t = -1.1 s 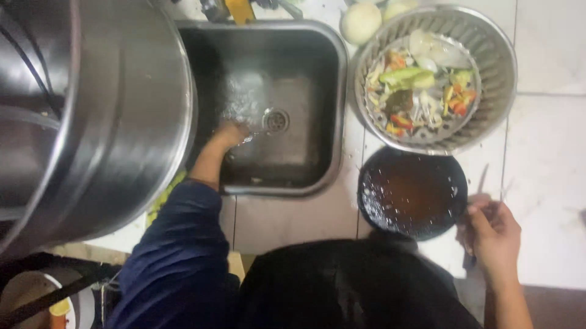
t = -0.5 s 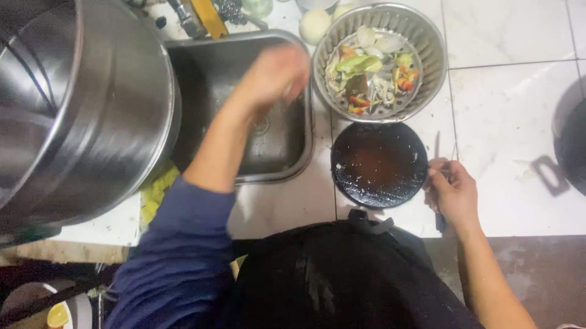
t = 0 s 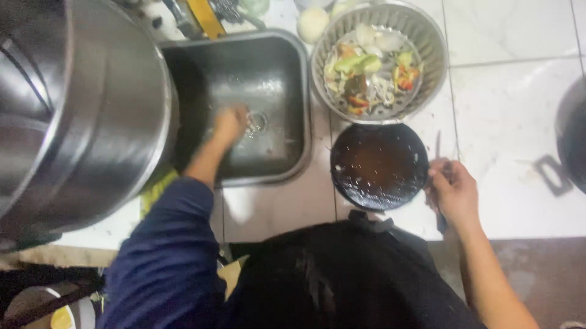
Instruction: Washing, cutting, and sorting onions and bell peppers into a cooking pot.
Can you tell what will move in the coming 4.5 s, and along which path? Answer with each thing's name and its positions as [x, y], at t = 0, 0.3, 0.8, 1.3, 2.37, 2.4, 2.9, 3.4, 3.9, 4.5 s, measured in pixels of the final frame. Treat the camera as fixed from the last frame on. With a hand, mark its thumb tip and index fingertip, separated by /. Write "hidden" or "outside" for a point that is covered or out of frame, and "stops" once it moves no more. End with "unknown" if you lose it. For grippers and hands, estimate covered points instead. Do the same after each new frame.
left hand: [240, 105]/[241, 109] [250, 135]/[259, 126] [256, 130]/[259, 126] [275, 118]/[271, 113] [258, 100]/[242, 89] [255, 109]/[235, 96] [289, 124]/[277, 111] [285, 95]/[285, 94] [314, 53]/[318, 47] [208, 123]/[198, 117]
right hand: [431, 172]/[430, 172] [434, 173]/[434, 174] [437, 176]/[436, 177] stops

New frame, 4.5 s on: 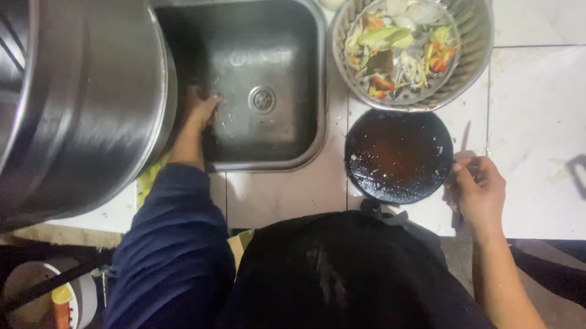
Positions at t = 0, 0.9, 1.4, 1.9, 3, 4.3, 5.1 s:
left hand: [212, 95]/[201, 88] [385, 63]/[382, 26] [218, 104]/[207, 100] [287, 20]/[292, 28] [275, 104]/[257, 82] [271, 101]/[270, 99] outside

